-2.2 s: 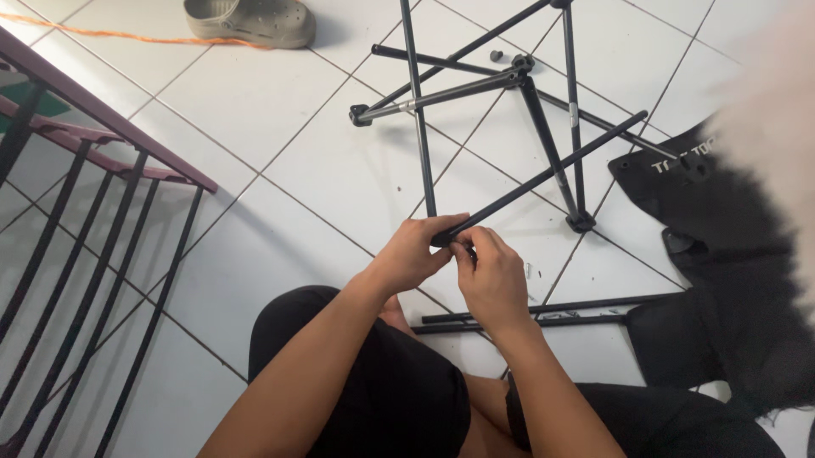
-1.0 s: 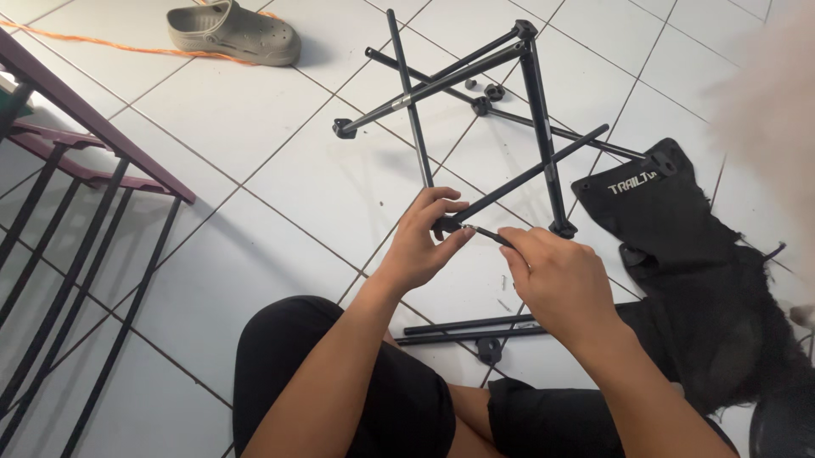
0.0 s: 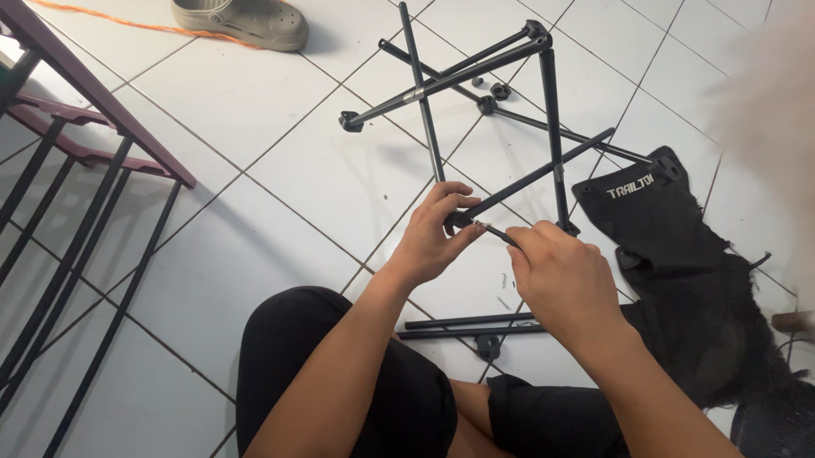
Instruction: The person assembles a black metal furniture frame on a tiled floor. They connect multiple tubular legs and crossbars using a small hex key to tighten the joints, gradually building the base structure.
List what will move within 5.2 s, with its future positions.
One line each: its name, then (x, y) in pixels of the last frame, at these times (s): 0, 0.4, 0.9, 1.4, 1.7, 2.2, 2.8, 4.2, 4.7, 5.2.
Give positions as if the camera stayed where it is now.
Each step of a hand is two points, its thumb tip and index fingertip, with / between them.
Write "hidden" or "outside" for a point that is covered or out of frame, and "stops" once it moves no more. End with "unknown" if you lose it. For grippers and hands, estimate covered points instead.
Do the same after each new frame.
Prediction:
black folding metal chair frame: (478, 125) (475, 124) (479, 115) (490, 129) (501, 150) (518, 147) (512, 166) (511, 170) (506, 163) (501, 165)
small black screwdriver: (504, 237) (505, 235) (490, 244) (513, 258) (497, 234) (504, 235) (515, 254) (521, 254) (515, 256) (509, 259)
left hand: (484, 228)/(479, 204) (482, 231)/(475, 206) (471, 233)/(467, 215) (467, 252)/(465, 232) (454, 255)/(451, 208) (433, 206)/(440, 231) (446, 214)/(445, 238) (455, 218)/(460, 238) (456, 214)/(458, 236) (456, 212)/(458, 236)
right hand: (511, 253)/(514, 237) (499, 238)/(518, 233) (485, 251)/(509, 258) (504, 257)/(505, 282) (490, 230)/(478, 240) (481, 231)/(475, 235) (492, 246)/(484, 242) (492, 248)/(486, 258) (482, 260)/(486, 248) (477, 267)/(488, 249)

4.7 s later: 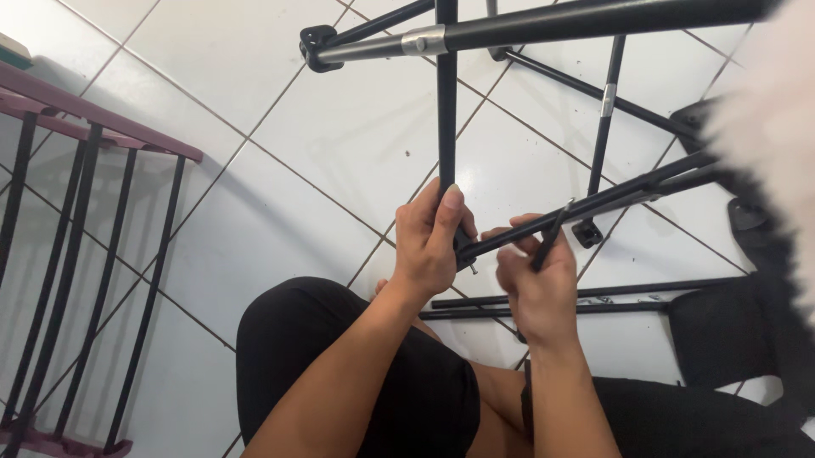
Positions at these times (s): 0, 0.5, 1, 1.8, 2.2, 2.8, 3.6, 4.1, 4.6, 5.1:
black folding metal chair frame: (535, 102) (528, 104) (526, 111) (528, 114) (526, 116) (510, 108) (493, 93) (490, 92) (481, 92) (475, 91)
small black screwdriver: (549, 239) (542, 240) (545, 244) (533, 261) (529, 266) (526, 253) (486, 273) (487, 275) (474, 264) (472, 252)
left hand: (455, 190)/(467, 213) (453, 187)/(465, 215) (453, 190)/(463, 222) (452, 194)/(467, 226) (452, 197)/(468, 225) (436, 171)/(449, 204) (418, 151)/(434, 193) (418, 151)/(437, 194) (407, 150)/(428, 194) (410, 153)/(431, 194)
right hand: (498, 246)/(509, 226) (496, 251)/(512, 225) (495, 248)/(514, 231) (476, 284)/(514, 233) (474, 282)/(515, 238) (474, 263)/(508, 216) (486, 286)/(498, 268) (487, 287)/(494, 269) (486, 286)/(485, 261) (481, 260)/(483, 274)

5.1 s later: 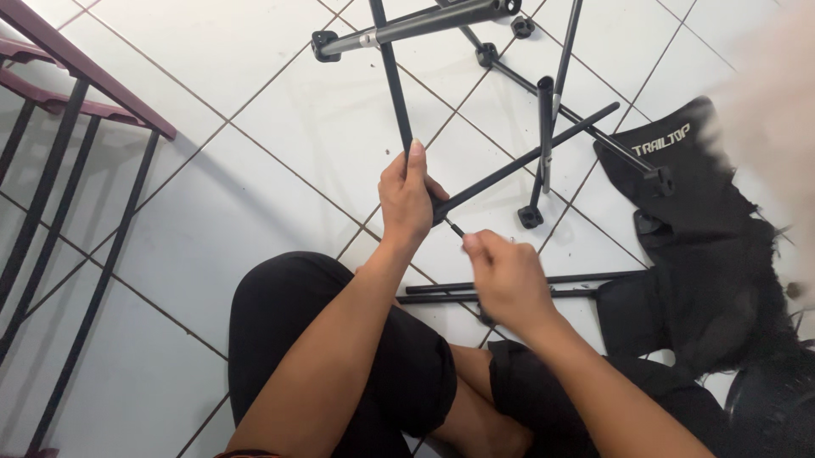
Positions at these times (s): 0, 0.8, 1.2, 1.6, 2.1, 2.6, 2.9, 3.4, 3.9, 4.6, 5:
black folding metal chair frame: (474, 99) (484, 88) (490, 101) (490, 113) (480, 104) (458, 108) (463, 107) (468, 111) (452, 113) (440, 130) (472, 100)
small black screwdriver: (458, 232) (535, 245) (589, 211) (568, 214) (537, 207) (487, 191) (485, 171) (475, 192) (516, 207) (497, 222) (553, 201)
left hand: (416, 142)/(427, 181) (424, 145)/(426, 175) (419, 158)/(414, 182) (412, 163)/(407, 186) (394, 165)/(381, 182) (372, 182)/(360, 194) (347, 164)/(335, 171) (378, 162)/(372, 175) (451, 175)/(450, 180) (463, 196)/(460, 199) (502, 185)/(490, 176)
right hand: (468, 238)/(465, 252) (508, 233)/(514, 233) (565, 208)/(580, 199) (550, 211)/(566, 199) (524, 211)/(527, 210) (487, 199)/(496, 170) (472, 177)/(486, 167) (458, 198)/(468, 192) (503, 205)/(503, 223) (487, 217)/(493, 228) (540, 195)/(534, 204)

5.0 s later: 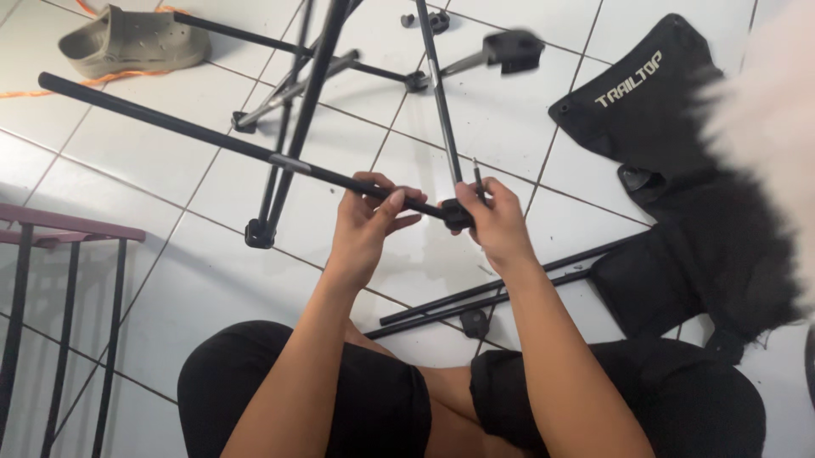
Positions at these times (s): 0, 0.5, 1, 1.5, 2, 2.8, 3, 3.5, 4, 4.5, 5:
black folding metal chair frame: (344, 114) (329, 113) (324, 116) (323, 120) (324, 124) (326, 121) (334, 107) (335, 99) (332, 111) (342, 117) (376, 103)
small black screwdriver: (479, 184) (510, 166) (505, 168) (502, 167) (494, 184) (519, 180) (506, 212) (509, 193) (491, 204) (479, 193) hidden
left hand: (397, 190)/(388, 183) (379, 153)/(375, 151) (384, 149)/(379, 151) (383, 154)/(378, 153) (399, 164)/(400, 162) (415, 170)/(419, 170) (420, 167)/(423, 166) (423, 163)/(427, 164) (430, 164)/(433, 165) stops
right hand: (460, 184)/(462, 194) (494, 181)/(479, 157) (490, 181)/(474, 164) (483, 181)/(468, 167) (464, 200)/(465, 174) (496, 193)/(495, 183) (496, 215)/(500, 213) (497, 199)/(499, 196) (468, 197)/(475, 188) (456, 197)/(469, 181) (452, 188)/(474, 189)

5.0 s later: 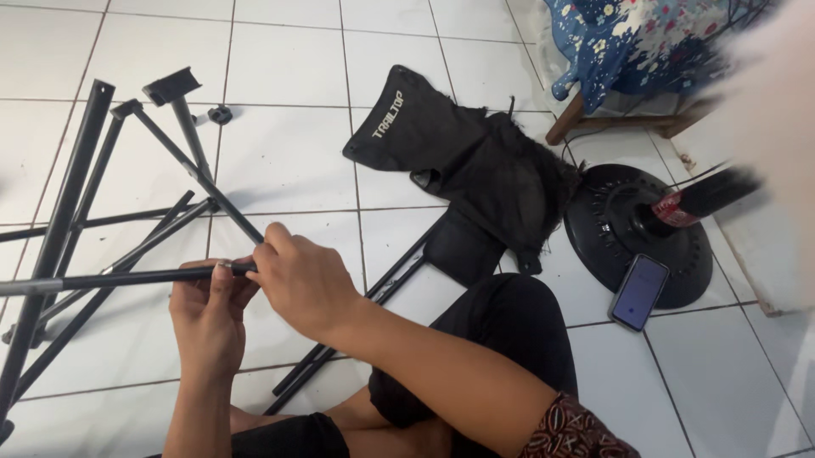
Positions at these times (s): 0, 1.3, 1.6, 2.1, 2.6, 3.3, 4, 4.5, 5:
black folding metal chair frame: (134, 229) (65, 256) (66, 253) (64, 253) (68, 252) (95, 238) (92, 239) (90, 241) (108, 230)
small black screwdriver: hidden (262, 277) (245, 279) hidden hidden hidden hidden hidden hidden
left hand: (221, 267)/(228, 264) (201, 259)/(216, 259) (205, 257)/(218, 256) (213, 254)/(221, 254) (211, 252)/(222, 252) (230, 246)/(238, 248) (230, 241)/(240, 243) (225, 242)/(237, 241) (241, 246)/(247, 242)
right hand: (248, 276)/(271, 267) (268, 290)/(268, 274) (261, 285)/(258, 274) (246, 271)/(278, 261) (252, 282)/(261, 272) (294, 256)/(321, 255) (288, 252)/(314, 247) (288, 251)/(318, 249) (297, 248)/(316, 270)

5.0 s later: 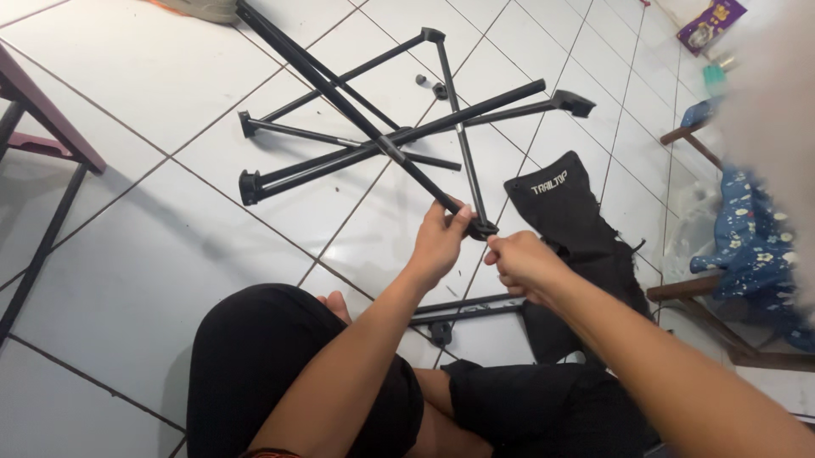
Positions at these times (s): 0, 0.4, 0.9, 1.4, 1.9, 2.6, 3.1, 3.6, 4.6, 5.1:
black folding metal chair frame: (401, 137) (366, 128) (340, 154) (377, 159) (399, 200) (406, 201) (390, 208) (389, 217) (381, 216) (401, 194)
small black screwdriver: hidden (489, 272) (427, 191) (410, 211) (386, 208) (395, 196) (481, 229) (471, 229) (456, 215) (528, 126)
left hand: (466, 209)/(465, 210) (395, 213)/(389, 212) (303, 184)/(276, 203) (286, 129)/(271, 129) (309, 155)/(297, 150) (306, 144)/(300, 146) (315, 149)/(309, 144) (308, 153)/(306, 150) (316, 167)/(309, 152) (327, 140)/(319, 138)
right hand: (492, 239)/(491, 263) (475, 273)/(480, 293) (411, 186)/(411, 201) (396, 212)/(397, 217) (381, 203)/(378, 198) (386, 190)/(385, 179) (470, 238)/(481, 232) (460, 242)/(472, 201) (447, 226)/(446, 220) (507, 131)/(505, 127)

